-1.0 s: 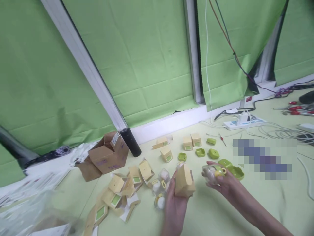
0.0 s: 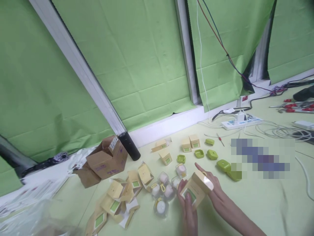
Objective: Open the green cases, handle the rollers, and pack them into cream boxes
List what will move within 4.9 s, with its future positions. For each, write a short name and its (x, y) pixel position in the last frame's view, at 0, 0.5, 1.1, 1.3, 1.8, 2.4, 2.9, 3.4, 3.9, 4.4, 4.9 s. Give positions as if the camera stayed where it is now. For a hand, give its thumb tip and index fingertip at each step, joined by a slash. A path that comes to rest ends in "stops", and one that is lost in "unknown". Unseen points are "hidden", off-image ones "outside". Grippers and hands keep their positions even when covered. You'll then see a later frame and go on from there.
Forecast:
cream box with green label: (196, 190) (219, 207) (221, 209) (222, 208) (220, 198) (151, 151) (158, 162) stops
green case lid: (181, 159) (181, 159) (181, 159) (181, 159) (181, 159) (180, 161) (205, 185) (206, 187) (206, 187) (211, 187) (195, 187)
clear plastic case base: (181, 172) (181, 172) (181, 172) (181, 172) (181, 172) (181, 172) (181, 173) (186, 166) (191, 159) (191, 170) (191, 170)
pale pink roller: (181, 170) (181, 170) (181, 170) (181, 170) (181, 170) (181, 170) (181, 171) (193, 168) (208, 163) (207, 169) (201, 174)
left hand: (182, 192)/(179, 182) (223, 223)/(210, 189) (225, 228)/(205, 189) (226, 229)/(207, 191) (223, 211)/(214, 184) (152, 151)/(149, 148) (178, 171)/(173, 163) (200, 170)/(208, 164) (194, 165)/(190, 156) (218, 200)/(210, 184) (191, 188)/(194, 181)
right hand: (204, 182)/(197, 166) (231, 214)/(218, 201) (225, 199)/(218, 194) (220, 196)/(216, 198) (213, 172)/(208, 164) (179, 165)/(175, 161) (209, 194)/(197, 177) (200, 158)/(200, 162) (204, 160)/(203, 159) (203, 168)/(202, 171) (204, 163)/(206, 169)

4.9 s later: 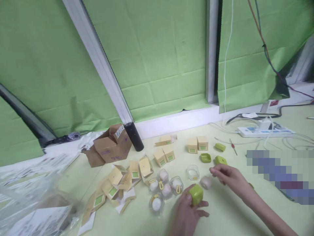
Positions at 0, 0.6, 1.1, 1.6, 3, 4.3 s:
green case lid: (196, 194) (199, 196) (201, 196) (201, 195) (196, 201) (207, 212)
pale pink roller: (206, 182) (206, 182) (206, 182) (206, 182) (206, 178) (199, 209)
left hand: (190, 195)/(195, 187) (192, 195)/(198, 192) (196, 196)/(202, 195) (199, 200)/(201, 198) (188, 195)/(196, 196) (191, 196)/(201, 196)
right hand: (209, 170)/(210, 177) (204, 179)/(199, 175) (199, 193)/(203, 204) (202, 193)/(204, 199) (204, 186)/(202, 177) (197, 213)/(190, 206)

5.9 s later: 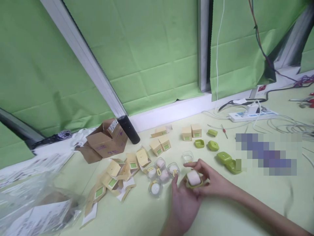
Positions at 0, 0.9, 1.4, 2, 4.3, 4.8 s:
green case lid: (194, 184) (190, 180) (187, 151) (188, 161) hidden hidden
clear plastic case base: (187, 158) (187, 158) (187, 158) (187, 165) hidden hidden
pale pink roller: (193, 177) (185, 178) (186, 157) hidden hidden hidden
cream box with green label: (143, 157) (143, 157) (143, 157) (143, 157) (197, 174) (195, 173)
left hand: (179, 173)/(191, 173) (179, 175)/(190, 175) (185, 176)/(198, 185) (168, 165)/(169, 166) (191, 174)/(194, 171) (192, 175)/(192, 172)
right hand: (194, 188)/(193, 172) (188, 187)/(185, 175) (186, 159)/(183, 147) (188, 166)/(181, 154) (218, 202)/(203, 201) (211, 193)/(202, 188)

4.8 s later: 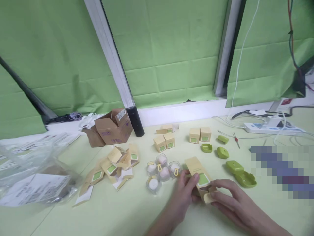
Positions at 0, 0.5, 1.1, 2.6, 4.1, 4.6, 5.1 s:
cream box with green label: (199, 177) (208, 184) (212, 186) (147, 145) stops
green case lid: (207, 148) (207, 148) (207, 148) (207, 148) (207, 148) (212, 175) (200, 169)
clear plastic case base: (175, 170) (175, 170) (175, 170) (173, 170) (201, 186) (205, 186) (205, 186)
white roller with yellow loop: (175, 168) (175, 168) (175, 168) (174, 168) (216, 167) (220, 157) (221, 153)
left hand: (197, 176)/(197, 174) (212, 200)/(203, 176) (214, 207)/(199, 175) (152, 146)/(143, 138) (204, 194)/(192, 179) (221, 166)/(209, 152) unknown
right hand: (217, 201)/(206, 193) (220, 207)/(216, 171) (215, 179)/(209, 170) (177, 185)/(167, 161) (212, 170)/(207, 169) (220, 149)/(212, 153) (218, 152)/(212, 152)

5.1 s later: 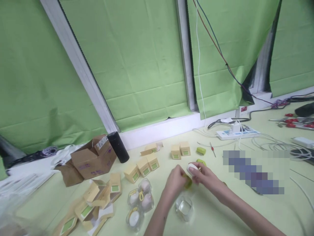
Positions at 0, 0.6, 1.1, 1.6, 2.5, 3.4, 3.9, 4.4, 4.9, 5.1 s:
green case lid: (182, 190) (169, 184) (178, 186) (181, 189) (185, 192) (175, 187) (174, 187) (178, 193) (179, 210) (179, 210)
white roller with yellow loop: (193, 170) (185, 188) (185, 188) (185, 188) (185, 188) (185, 188) (186, 177) (182, 189) (183, 205) (183, 205)
right hand: (190, 169)/(188, 170) (191, 170)/(187, 170) (184, 183)/(184, 183) (183, 190)/(182, 194) (184, 192)/(183, 196) (188, 193)/(180, 171) (183, 183)/(181, 172) (181, 193)/(179, 185) (184, 215)/(174, 201) (183, 210)/(175, 199)

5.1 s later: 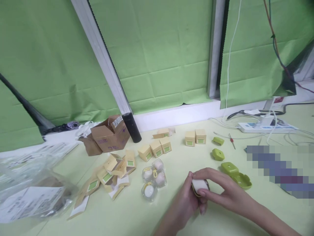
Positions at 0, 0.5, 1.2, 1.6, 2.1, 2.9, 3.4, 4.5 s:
green case lid: (195, 189) (191, 179) (197, 187) (196, 185) (220, 164) (199, 188) (199, 192) hidden
clear plastic case base: hidden hidden hidden hidden (198, 188) (197, 195) (195, 197) hidden
white roller with yellow loop: (200, 186) (194, 184) (202, 193) (199, 191) (212, 166) hidden hidden hidden
cream box with green label: (110, 163) (110, 163) (110, 163) (110, 163) (110, 163) (110, 163) (109, 165) (203, 188)
left hand: (191, 170)/(205, 189) (198, 180)/(197, 182) (211, 197)/(203, 191) (210, 195)/(201, 189) (210, 206)/(192, 174) (215, 213)/(197, 184) (118, 156)/(115, 157) (203, 193)/(200, 176)
right hand: (202, 191)/(193, 180) (206, 188)/(199, 179) (213, 196)/(213, 201) (215, 198)/(203, 187) (210, 173)/(202, 158) (203, 199)/(188, 184) (203, 199)/(187, 187) (204, 163)/(197, 175)

